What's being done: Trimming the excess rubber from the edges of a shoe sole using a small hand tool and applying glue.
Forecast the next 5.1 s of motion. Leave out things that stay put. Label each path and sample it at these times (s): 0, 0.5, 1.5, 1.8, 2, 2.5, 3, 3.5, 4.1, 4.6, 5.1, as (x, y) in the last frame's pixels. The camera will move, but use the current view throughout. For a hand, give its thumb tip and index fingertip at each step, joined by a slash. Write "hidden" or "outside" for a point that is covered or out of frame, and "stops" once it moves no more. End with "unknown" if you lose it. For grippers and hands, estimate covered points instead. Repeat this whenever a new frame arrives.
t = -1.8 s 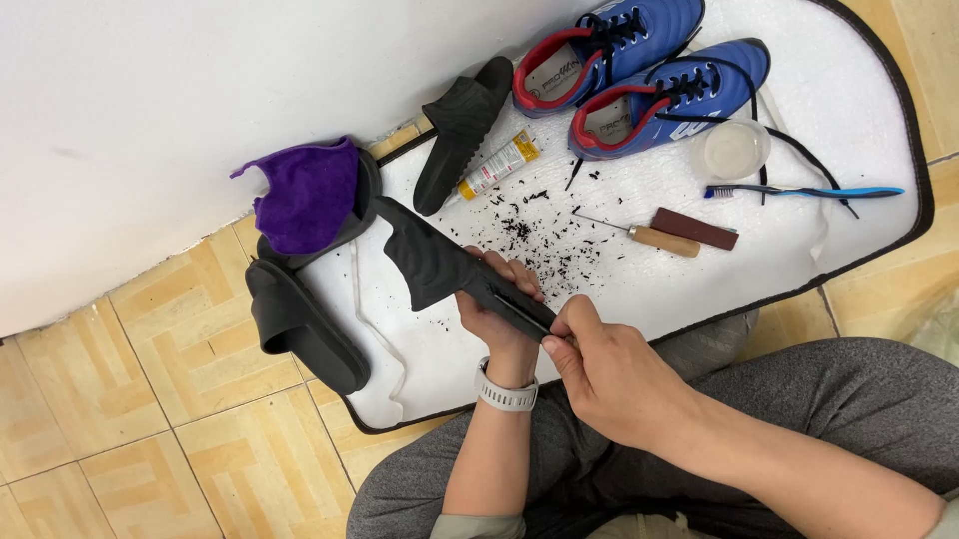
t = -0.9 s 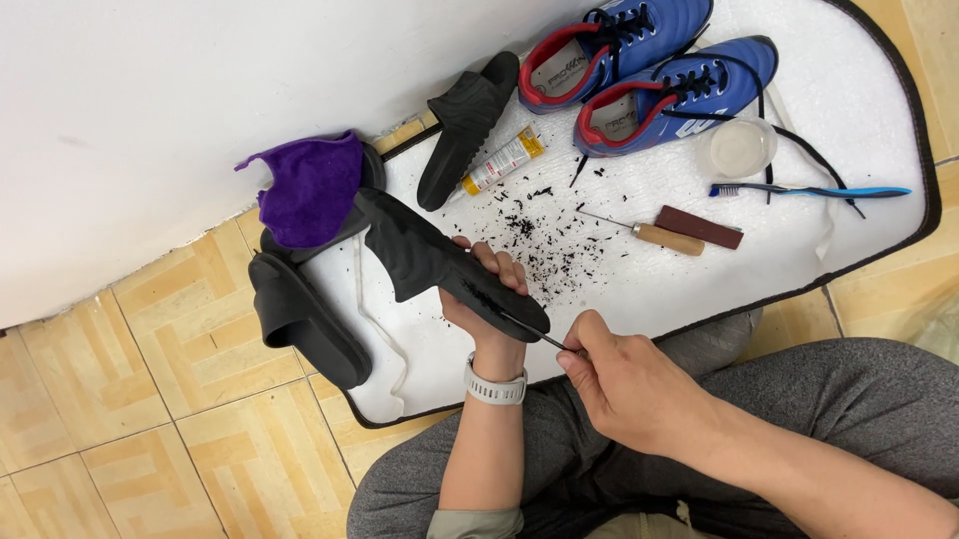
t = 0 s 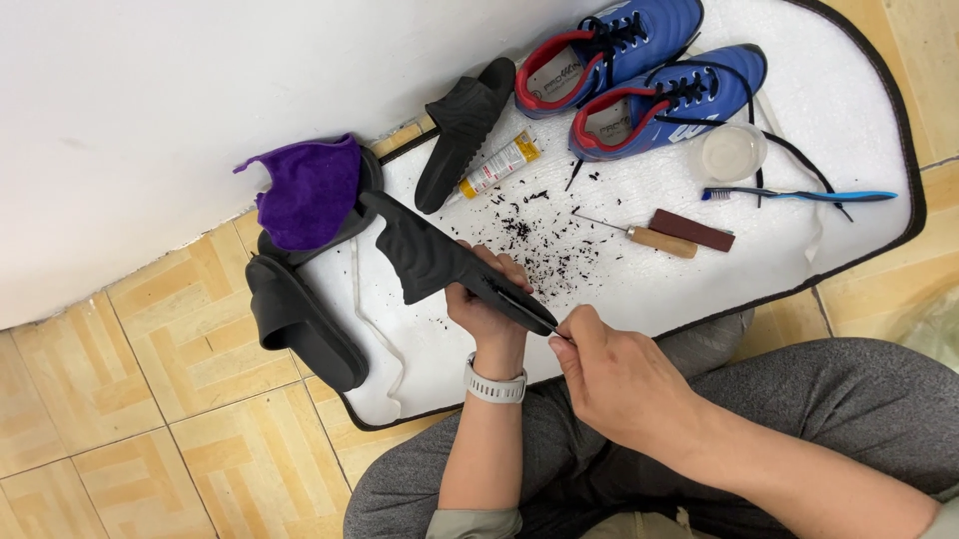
black slide sandal: (453, 265) (441, 264) (461, 257) (438, 260) (433, 263) (456, 266) (451, 266) (428, 269) (458, 268) (456, 259) (450, 240)
carving tool with pale wooden handle: (563, 335) (573, 329) (565, 321) (574, 342) (568, 352) (557, 348) (556, 342) (569, 357) (562, 344) (575, 340) (594, 308)
left hand: (464, 268)/(474, 251) (442, 262)/(470, 270) (460, 257)/(489, 264) (450, 262)/(462, 245) (443, 266)/(459, 242) (459, 274)/(479, 247) (460, 270)/(478, 250) (437, 273)/(451, 248) (467, 270)/(482, 251) (464, 263)/(472, 236) (458, 245)/(471, 233)
right hand: (558, 349)/(574, 342) (570, 341)/(590, 349) (565, 324)/(570, 327) (571, 354)/(584, 348) (564, 360)/(578, 357) (552, 354)/(562, 354) (551, 352)/(571, 347) (562, 366)/(579, 360) (557, 353)/(578, 353) (572, 339)/(563, 350) (599, 310)/(575, 293)

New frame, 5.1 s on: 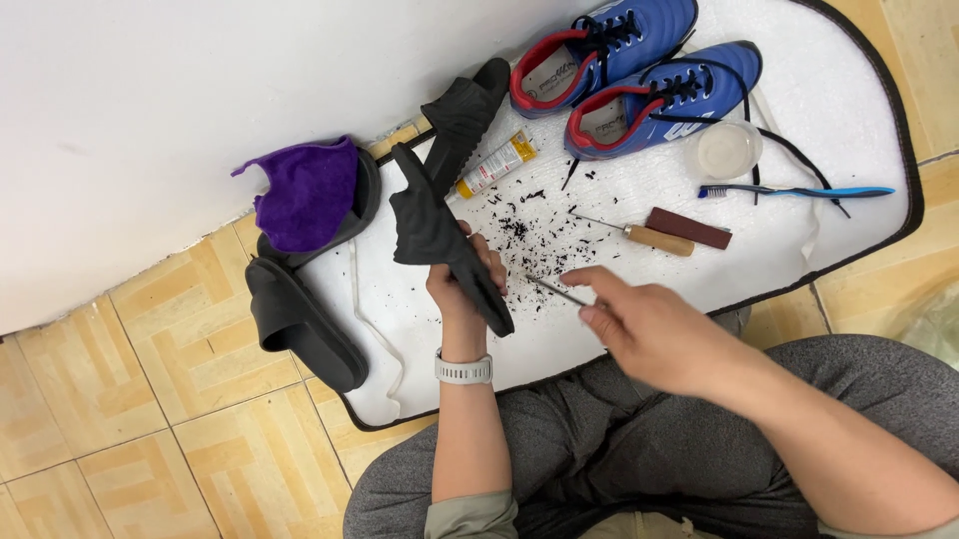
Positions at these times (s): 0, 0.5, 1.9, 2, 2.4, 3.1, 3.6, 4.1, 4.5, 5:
black slide sandal: (445, 240) (452, 237) (423, 275) (435, 277) (422, 271) (457, 257) (436, 239) (478, 238) (441, 236) (427, 254)
carving tool with pale wooden handle: (587, 307) (537, 294) (543, 331) (542, 327) (534, 330) (571, 335) (575, 303) (557, 286) (609, 215) (684, 203)
left hand: (453, 245)/(466, 233) (452, 238)/(482, 254) (438, 277)/(446, 255) (454, 283)/(457, 258) (434, 275)/(444, 249) (456, 262)/(464, 242) (448, 250)/(461, 234) (482, 234)/(494, 223) (439, 240)/(473, 249) (429, 256)/(456, 240)
right hand: (591, 309)/(569, 292) (556, 311)/(542, 301) (570, 354)/(536, 316) (566, 346)/(538, 311) (553, 357)/(533, 323) (578, 331)/(565, 348) (573, 304)/(560, 296) (533, 291)/(539, 294) (603, 234)/(608, 216) (626, 240)/(634, 218)

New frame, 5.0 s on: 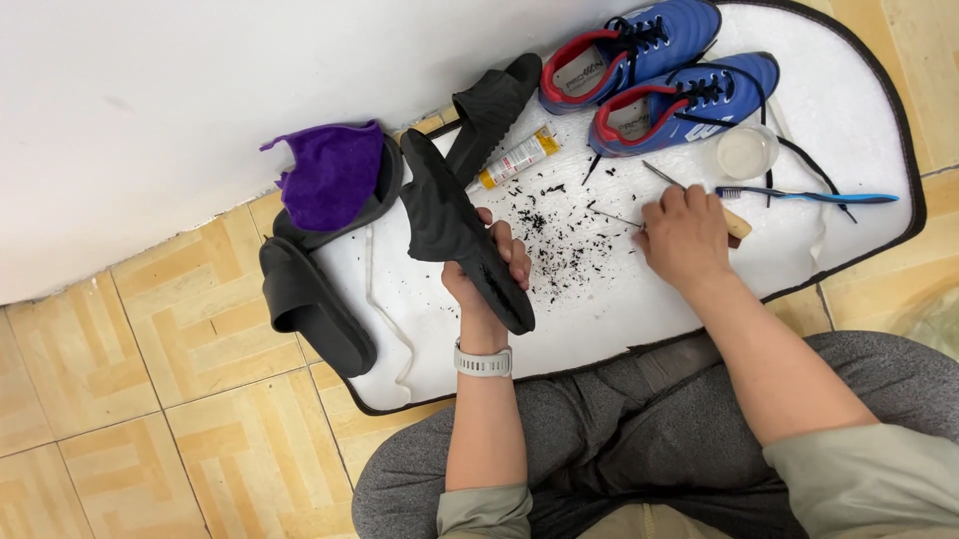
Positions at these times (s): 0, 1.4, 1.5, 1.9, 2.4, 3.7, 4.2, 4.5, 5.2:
black slide sandal: (458, 232) (416, 246) (415, 248) (408, 259) (401, 261) (377, 267) (372, 271) (375, 268) (382, 271)
thin awl with brown wooden handle: (647, 228) (587, 298) (584, 298) (585, 302) (591, 299) (582, 307) (577, 313) (572, 316) (580, 324)
left hand: (460, 235)/(487, 221) (429, 247)/(442, 226) (429, 248)/(442, 228) (419, 249)/(437, 234) (409, 252)/(424, 235) (385, 262)/(400, 246) (394, 263)/(395, 247) (400, 265)/(400, 243) (402, 276)/(407, 244)
right hand: (643, 235)/(652, 215) (610, 313)/(580, 289) (608, 312)/(579, 292) (614, 318)/(586, 299) (623, 313)/(593, 300) (603, 310)/(581, 303) (599, 316)/(578, 310) (597, 328)/(575, 311) (615, 337)/(584, 317)

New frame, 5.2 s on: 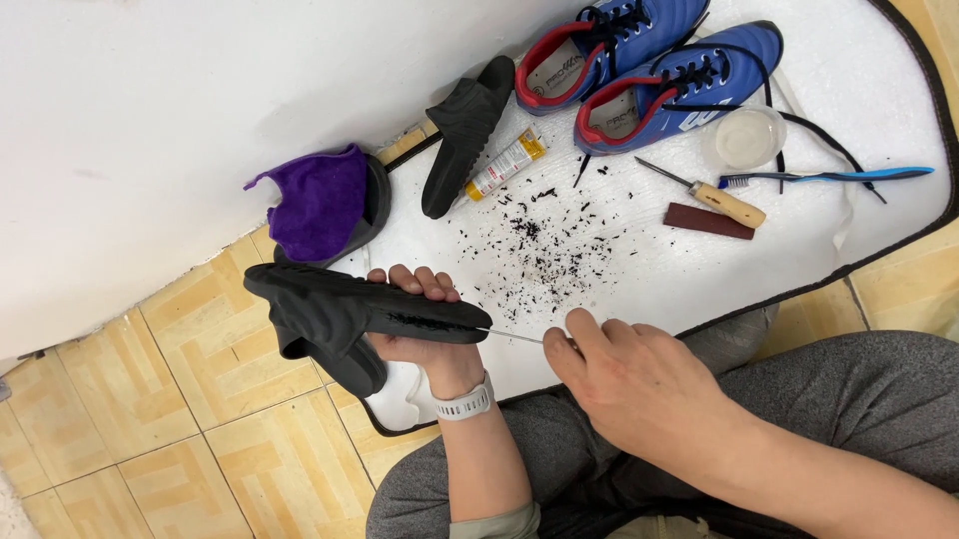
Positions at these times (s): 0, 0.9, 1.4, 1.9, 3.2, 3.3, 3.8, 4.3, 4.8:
black slide sandal: (358, 308) (375, 318) (374, 321) (348, 321) (349, 297) (345, 299) (348, 322) (363, 318) (372, 273)
thin awl with brown wooden handle: (568, 344) (535, 366) (549, 362) (569, 343) (638, 239) (645, 244) (651, 232) stops
blue and white toothbrush: (826, 177) (826, 177) (826, 177) (826, 177) (826, 177) (826, 177) (816, 192) (566, 378) (517, 325)
left hand: (380, 311)/(382, 278) (397, 344)/(409, 284) (387, 325)/(402, 284) (366, 328)/(372, 287) (372, 291)/(375, 275) (368, 295)/(372, 279) (366, 313)/(370, 294) (381, 317)/(382, 295) (370, 274)/(402, 281)
right hand: (600, 362)/(566, 342) (573, 386)/(496, 351) (592, 387)/(522, 340) (609, 367)/(549, 326) (629, 240)/(618, 234) (628, 238)/(618, 232) (805, 175)/(805, 169) (553, 330)/(567, 303) (526, 315)/(531, 328)

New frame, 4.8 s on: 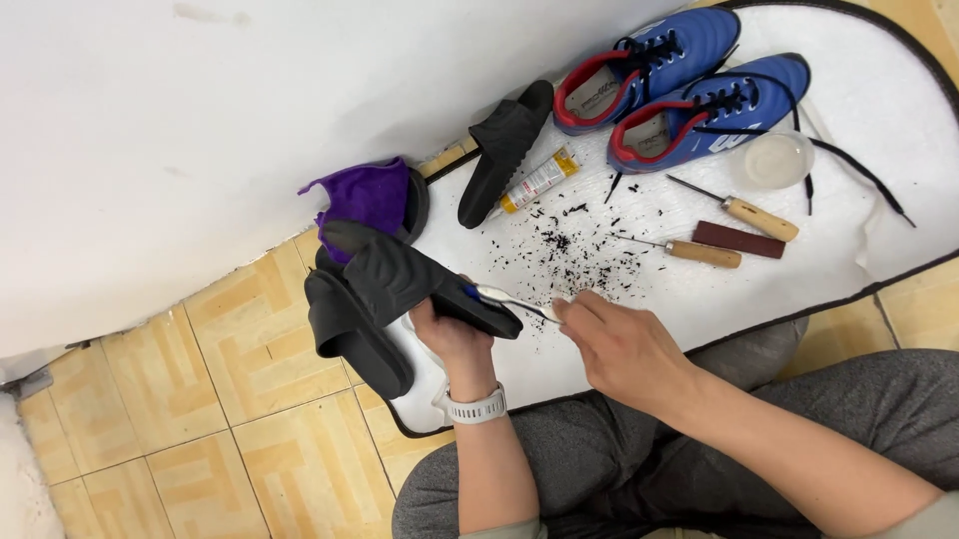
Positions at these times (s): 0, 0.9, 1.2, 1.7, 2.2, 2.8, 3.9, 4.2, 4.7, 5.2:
black slide sandal: (414, 280) (417, 285) (383, 305) (409, 291) (402, 297) (433, 319) (441, 302) (429, 300) stops
thin awl with brown wooden handle: (683, 250) (683, 250) (683, 250) (683, 250) (683, 250) (672, 252) (608, 190) (610, 204) (613, 225) (612, 223)
blue and white toothbrush: (562, 323) (585, 313) (607, 319) (584, 324) (757, 231) (804, 203) stops
left hand: (413, 281)/(442, 289) (391, 303)/(397, 295) (374, 307)/(380, 300) (403, 295)/(415, 297) (394, 299)/(417, 300) (434, 320)/(452, 313) (440, 300)/(459, 302) (429, 303)/(451, 303) (423, 303)/(443, 308) (420, 298)/(443, 309)
right hand: (563, 321)/(567, 335) (593, 312)/(573, 318) (601, 313)/(590, 312) (589, 322)/(567, 324) (745, 241)/(737, 220) (668, 268)/(672, 250) (578, 214)/(558, 198) (564, 175)/(550, 162) (567, 198)/(573, 206) (588, 185)/(583, 192)

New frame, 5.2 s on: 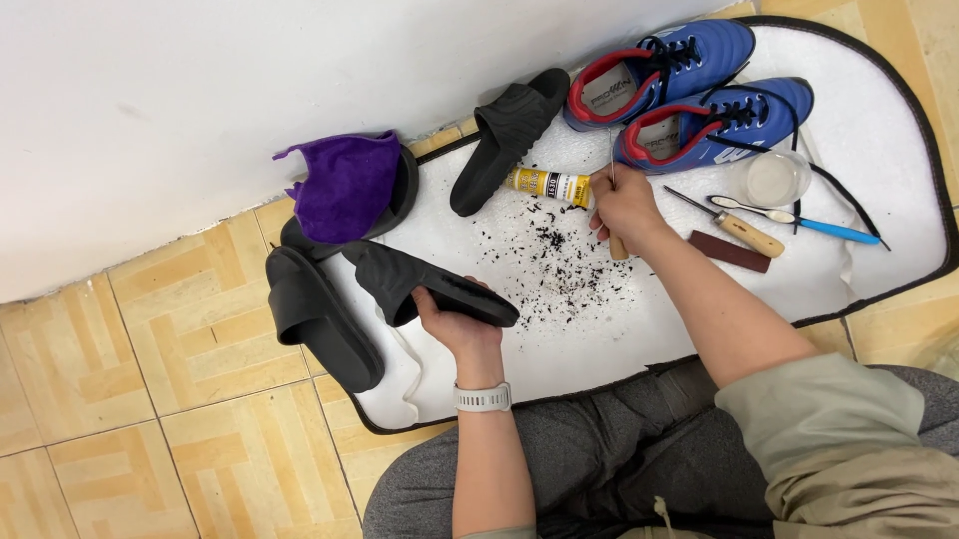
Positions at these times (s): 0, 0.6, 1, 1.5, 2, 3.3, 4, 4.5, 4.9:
black slide sandal: (421, 286) (418, 288) (414, 291) (419, 286) (438, 281) (488, 279) (456, 268) (457, 276) (444, 286)
carving tool with pale wooden handle: (727, 222) (727, 222) (727, 222) (727, 222) (727, 222) (727, 222) (736, 225) (703, 242) (598, 368)
thin awl with brown wooden handle: (616, 222) (617, 187) (636, 248) (593, 188) (595, 269) (650, 394) (656, 255) stops
yellow glue tube: (550, 184) (547, 209) (590, 218) (560, 152) (565, 141) stops
left hand: (415, 282)/(440, 295) (411, 284)/(437, 295) (404, 283)/(430, 294) (409, 281)/(436, 291) (441, 274)/(456, 269) (477, 285)/(498, 286) (461, 265)/(479, 272) (467, 274)/(478, 267) (457, 292)/(471, 267)
right hand: (596, 180)/(588, 187) (570, 223)/(566, 203) (584, 226)/(582, 218) (550, 163)/(560, 141) (596, 252)/(579, 255) (603, 367)/(571, 338) (687, 222)/(691, 217) (680, 237)/(687, 239) (596, 379)/(592, 362)

